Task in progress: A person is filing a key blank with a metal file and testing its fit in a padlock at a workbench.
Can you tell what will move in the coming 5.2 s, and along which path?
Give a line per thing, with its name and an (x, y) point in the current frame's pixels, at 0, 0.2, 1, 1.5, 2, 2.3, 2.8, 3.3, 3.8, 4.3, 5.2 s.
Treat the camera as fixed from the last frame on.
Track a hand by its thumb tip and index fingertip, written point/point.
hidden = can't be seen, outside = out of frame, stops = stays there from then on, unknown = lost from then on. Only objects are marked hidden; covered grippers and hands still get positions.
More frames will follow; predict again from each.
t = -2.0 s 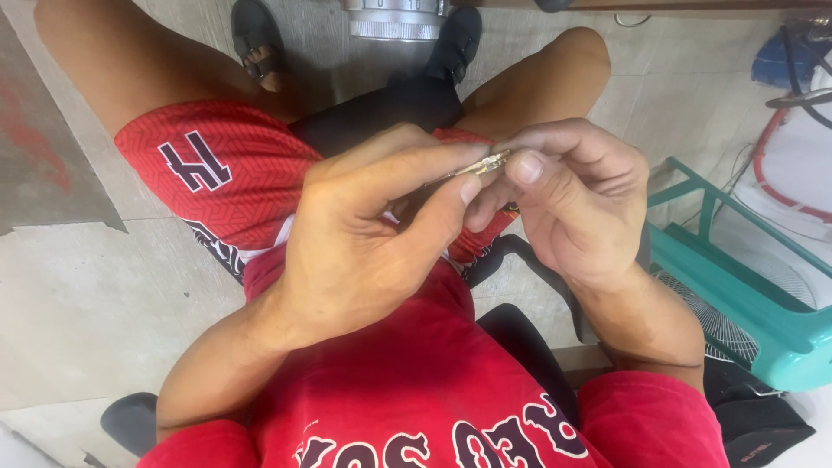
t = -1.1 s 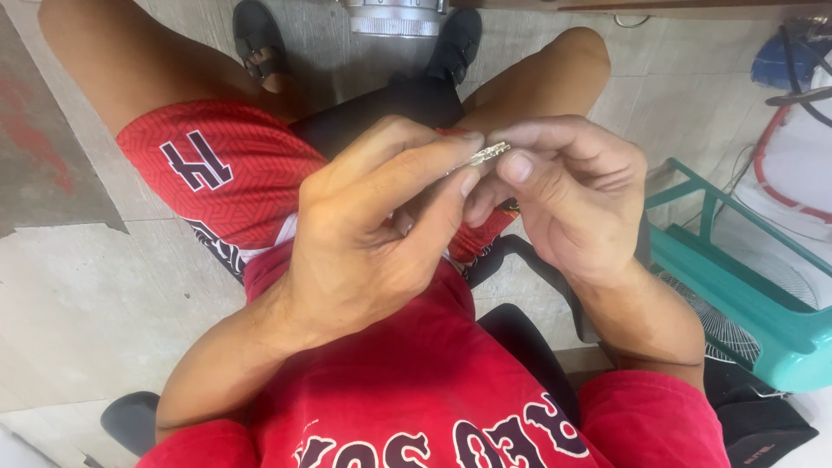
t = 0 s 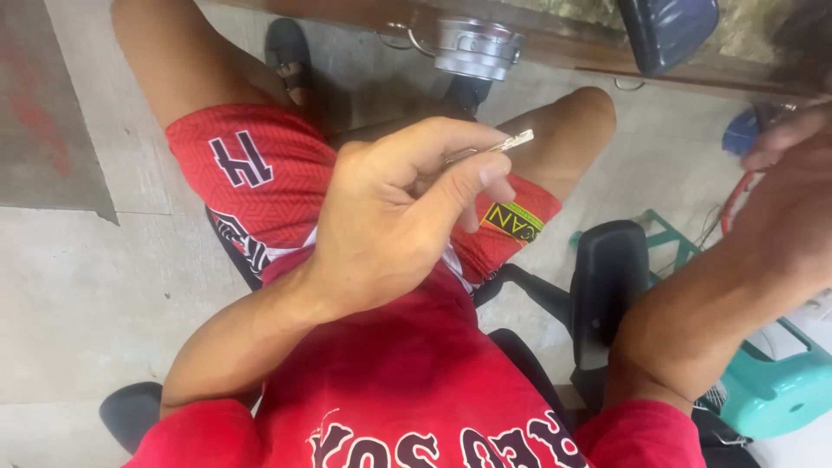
small brass key blank: (501, 146) (475, 132) outside outside outside outside outside outside outside outside outside
flat metal file with black handle: (666, 26) (666, 26) outside outside outside (467, 4) (408, 90) outside (408, 83) outside outside
left hand: (494, 167)/(506, 154) (465, 155)/(479, 143) outside outside outside outside outside outside outside outside outside

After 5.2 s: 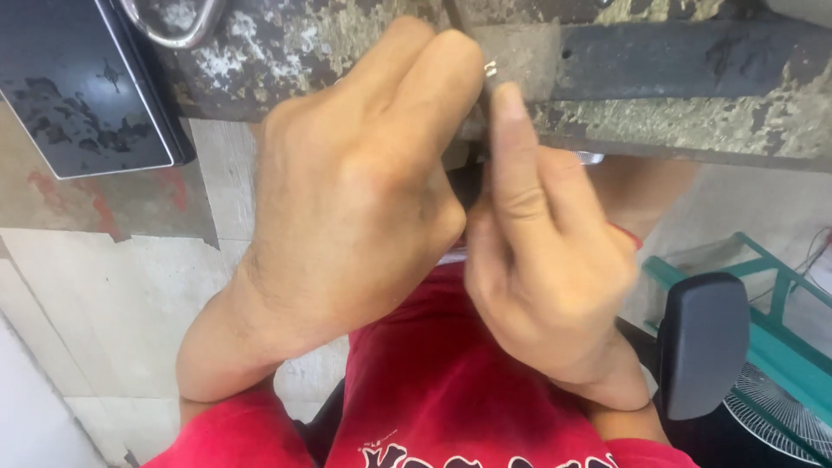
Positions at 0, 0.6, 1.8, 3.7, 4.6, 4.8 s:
small brass key blank: (490, 69) hidden hidden hidden (507, 113) (498, 111)
flat metal file with black handle: (484, 91) (505, 157) (505, 136) (555, 77) (559, 163) (544, 177)
left hand: (410, 122)/(433, 133) (399, 163)/(449, 127) (414, 145)/(478, 52) (381, 121)/(422, 89) (470, 127)/(477, 137) (458, 131)/(475, 128)
right hand: (527, 178)/(525, 120) (544, 249)/(545, 203) (532, 204)/(527, 151) (584, 171)/(584, 113) (595, 232)/(603, 201) (571, 242)/(584, 210)

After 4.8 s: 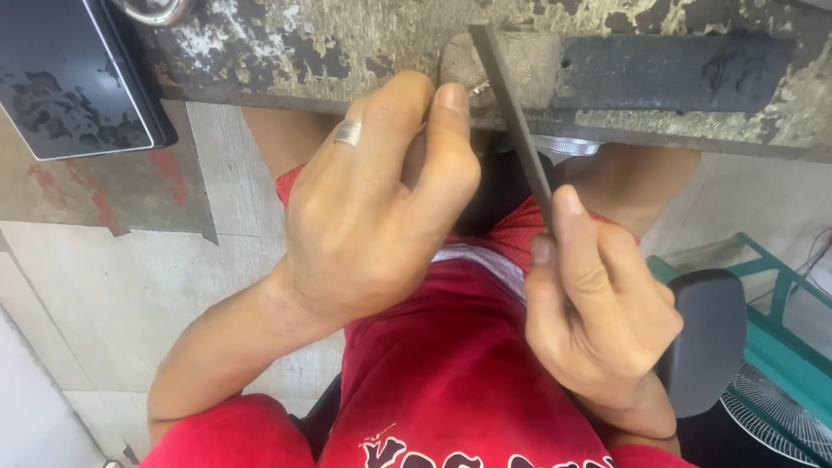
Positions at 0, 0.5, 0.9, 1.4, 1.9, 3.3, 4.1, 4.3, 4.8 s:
flat metal file with black handle: (530, 162) (509, 181) (530, 162) (572, 160) (560, 154) (568, 104) (511, 117) (569, 144) (530, 156)
left hand: (436, 110)/(453, 107) (387, 117)/(433, 148) (425, 87)/(437, 146) (449, 90)/(452, 118) (403, 93)/(449, 106) (391, 88)/(432, 165) (431, 101)/(442, 169) (444, 80)/(442, 166) (422, 83)/(438, 166)
right hand: (558, 230)/(568, 196) (532, 247)/(541, 216) (545, 246)/(560, 213) (566, 245)/(589, 194) (561, 227)/(600, 183) (558, 185)/(591, 150) (529, 184)/(548, 155) (563, 204)/(595, 184) (542, 225)/(569, 202)

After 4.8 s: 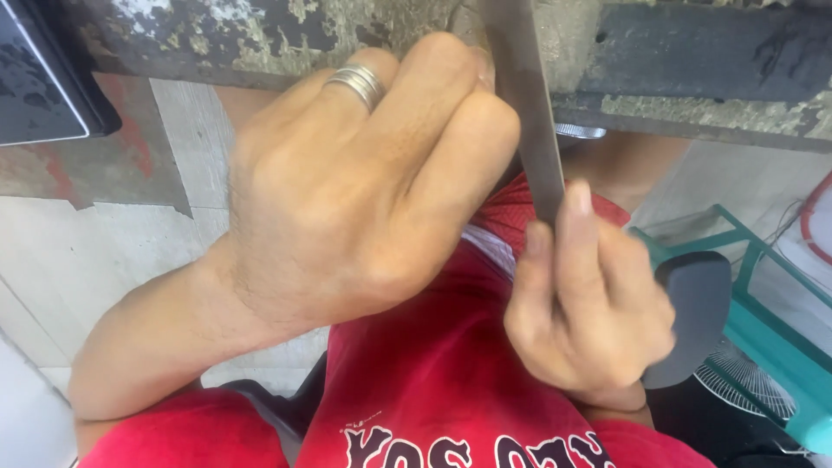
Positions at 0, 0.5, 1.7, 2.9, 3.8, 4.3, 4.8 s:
small brass key blank: (506, 61) (503, 55) (479, 76) (519, 45) (493, 58) (508, 53) (511, 47)
flat metal file with black handle: (538, 143) (581, 150) (550, 166) (534, 181) (530, 134) (551, 134) (516, 124)
left hand: (426, 64)/(442, 164) (367, 112)/(423, 137) (432, 103)/(447, 70) (448, 46)/(459, 85) (427, 67)/(442, 119) (414, 81)/(449, 109) (411, 96)/(461, 103)
right hand: (548, 219)/(582, 198) (579, 228)/(619, 199) (555, 234)/(587, 208) (539, 251)/(569, 215) (546, 210)/(569, 166) (557, 204)/(582, 165) (520, 166)/(552, 113)

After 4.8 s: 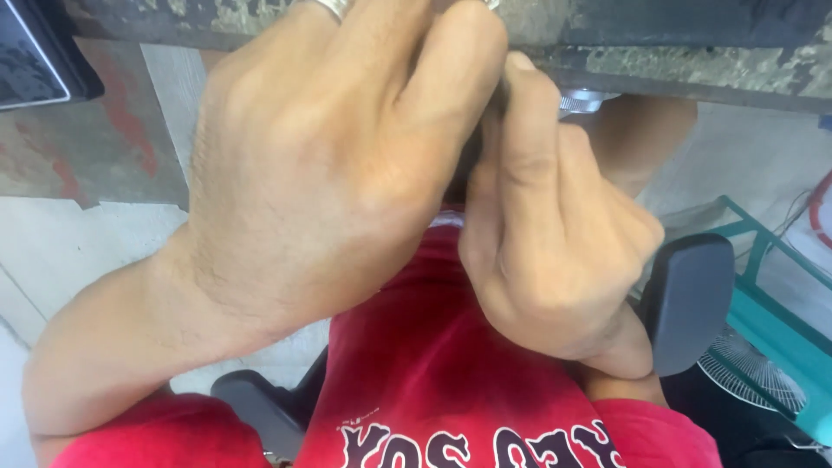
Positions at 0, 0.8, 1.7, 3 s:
flat metal file with black handle: (501, 91) (524, 145) (564, 139) (525, 71)
left hand: (391, 57)/(442, 64) (376, 83)/(450, 49) (379, 37)/(446, 59) (370, 51)/(446, 39)
right hand: (505, 135)/(535, 77) (535, 200)/(559, 164) (572, 217)/(608, 180) (546, 138)/(566, 90)

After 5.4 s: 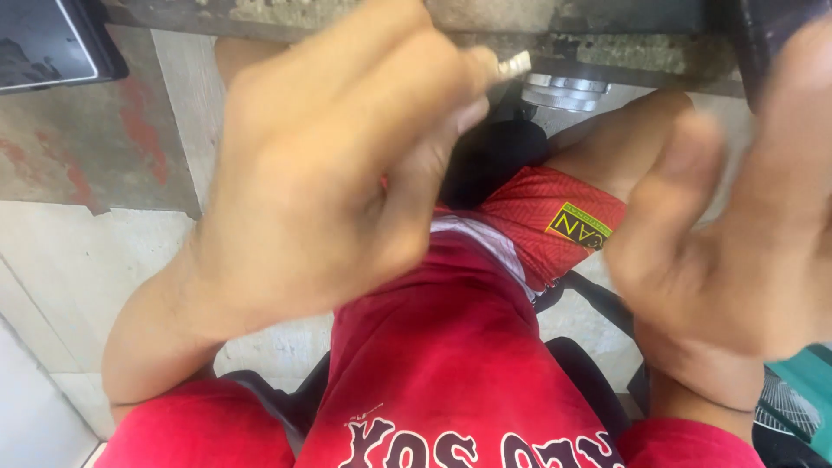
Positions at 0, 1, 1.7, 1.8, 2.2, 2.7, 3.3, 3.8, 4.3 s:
small brass key blank: (510, 66) (587, 221) (568, 227) (568, 226) (565, 225) (560, 216) (557, 205) (559, 182) (617, 190)
flat metal file with black handle: (774, 39) outside stops
left hand: (450, 77)/(479, 82) (548, 234)/(578, 219) (550, 239)/(560, 231) (547, 237)/(559, 229) (548, 234)/(554, 227) (525, 223)/(550, 212) (509, 206)/(544, 197) (521, 185)/(541, 180) (551, 194)/(600, 189)
right hand: (676, 160)/(778, 95) (585, 228)/(583, 202) (570, 237)/(567, 210) (571, 237)/(566, 210) (569, 236)/(564, 206) (571, 230)/(556, 200) (572, 219)/(556, 189) outside outside

